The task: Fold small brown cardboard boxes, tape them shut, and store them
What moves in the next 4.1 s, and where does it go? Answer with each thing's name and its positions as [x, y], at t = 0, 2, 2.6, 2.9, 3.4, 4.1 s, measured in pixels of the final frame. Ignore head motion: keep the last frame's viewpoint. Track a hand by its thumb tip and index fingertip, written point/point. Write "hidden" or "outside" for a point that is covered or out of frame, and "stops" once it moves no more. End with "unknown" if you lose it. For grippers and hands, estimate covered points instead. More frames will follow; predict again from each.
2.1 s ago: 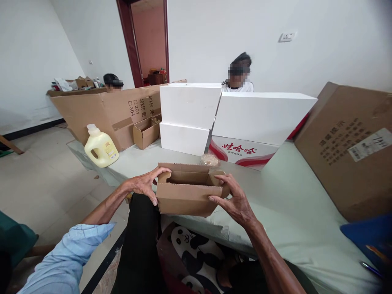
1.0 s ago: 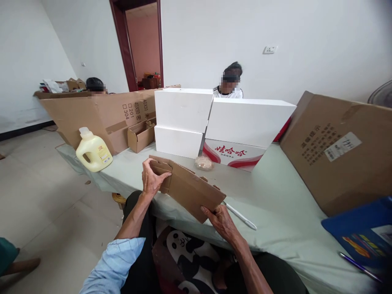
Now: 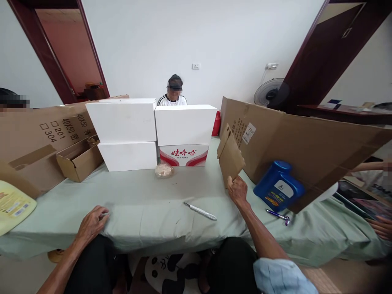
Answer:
small brown cardboard box: [230, 157] hidden [210, 153] stops
small brown cardboard box: [80, 161] [84, 156] [73, 173] [112, 200] [149, 212] [139, 212]
strip of clear tape: hidden hidden hidden hidden [158, 220] [141, 208]
left hand: [108, 215]/[108, 215] [83, 163]/[78, 153] [61, 179]/[63, 181] [66, 197]/[63, 204] [107, 210]/[114, 207] [111, 261]/[105, 203]
right hand: [230, 175]/[228, 180] [185, 198]/[186, 199] [187, 196]/[187, 198] [170, 208]/[172, 191] [167, 215]/[170, 207] [162, 210]/[176, 218]

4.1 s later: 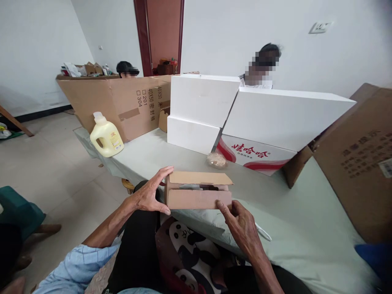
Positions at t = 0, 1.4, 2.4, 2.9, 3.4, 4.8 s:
small brown cardboard box: [198, 191] [191, 184] [187, 184] [195, 188] [192, 184] [212, 205]
strip of clear tape: [199, 188] [194, 179] [189, 181] [176, 217] [230, 161] [245, 178]
left hand: [170, 214]/[173, 170] [169, 204]/[175, 176] [169, 195]/[172, 171] [170, 197]/[172, 172] [161, 198]/[169, 175] [218, 165]/[223, 157]
right hand: [218, 201]/[227, 215] [197, 182]/[198, 180] [196, 181]/[194, 187] [180, 221]/[186, 232] [234, 158]/[236, 164] [250, 173]/[249, 180]

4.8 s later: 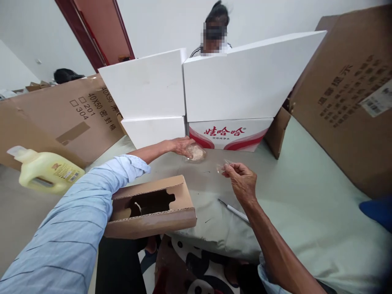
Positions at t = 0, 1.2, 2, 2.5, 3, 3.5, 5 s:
crumpled ball of clear tape: [195, 152] [207, 155] [221, 165] [216, 161] [221, 165] [218, 164] [220, 161]
strip of clear tape: [220, 169] [239, 166] [233, 170] hidden hidden hidden hidden
left hand: [191, 160]/[196, 148] [200, 155]/[212, 154] [222, 175]/[223, 148] [213, 174]/[218, 160] [222, 187]/[231, 165] [218, 179]/[223, 163] [224, 182]/[218, 147]
right hand: [223, 162]/[227, 169] [250, 161]/[249, 167] [245, 167]/[241, 171] [236, 173]/[243, 177] [221, 174]/[228, 179] [227, 174]/[228, 180] [225, 172]/[228, 179]

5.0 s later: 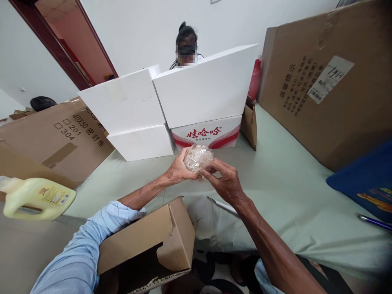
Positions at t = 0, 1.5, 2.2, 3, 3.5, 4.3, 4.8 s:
crumpled ball of clear tape: [198, 159] [198, 163] [197, 166] [203, 169] [200, 173] [196, 173] [191, 168]
left hand: [204, 177]/[196, 147] [200, 182]/[202, 155] [198, 183]/[200, 155] [200, 183]/[205, 160] [200, 188]/[207, 161] [200, 172]/[202, 156] [189, 172]/[189, 158]
right hand: [202, 168]/[206, 174] [200, 169]/[206, 175] [199, 171]/[198, 177] [201, 166]/[217, 160] [196, 167]/[199, 166] [197, 167]/[198, 166] [195, 164]/[195, 165]

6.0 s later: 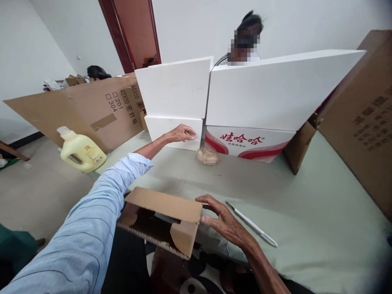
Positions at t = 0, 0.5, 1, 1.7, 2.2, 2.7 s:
small brown cardboard box: [160, 220] [157, 247] [160, 240] [179, 212] [186, 226] [191, 221]
left hand: [193, 139]/[194, 135] [183, 119]/[183, 116] [175, 131]/[176, 127] [141, 209]/[165, 183] [143, 226]/[170, 189] [144, 238]/[166, 191]
right hand: [200, 216]/[194, 204] [171, 233]/[169, 211] outside/[144, 243] [180, 178]/[185, 179] [190, 223]/[205, 235] [247, 199]/[249, 214]

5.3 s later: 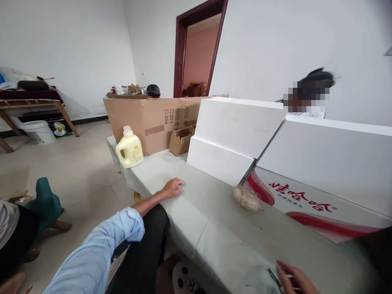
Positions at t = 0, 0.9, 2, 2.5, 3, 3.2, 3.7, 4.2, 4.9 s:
small brown cardboard box: [181, 140] [189, 144] [192, 142] [190, 143] [188, 150] [191, 186] outside hidden hidden
left hand: [180, 190]/[183, 185] [184, 146]/[181, 143] [182, 144]/[179, 140] [179, 139]/[176, 132] [168, 143]/[170, 143] [159, 163]/[161, 162] [176, 233]/[180, 195] [182, 201]/[186, 205] [185, 258]/[194, 214]

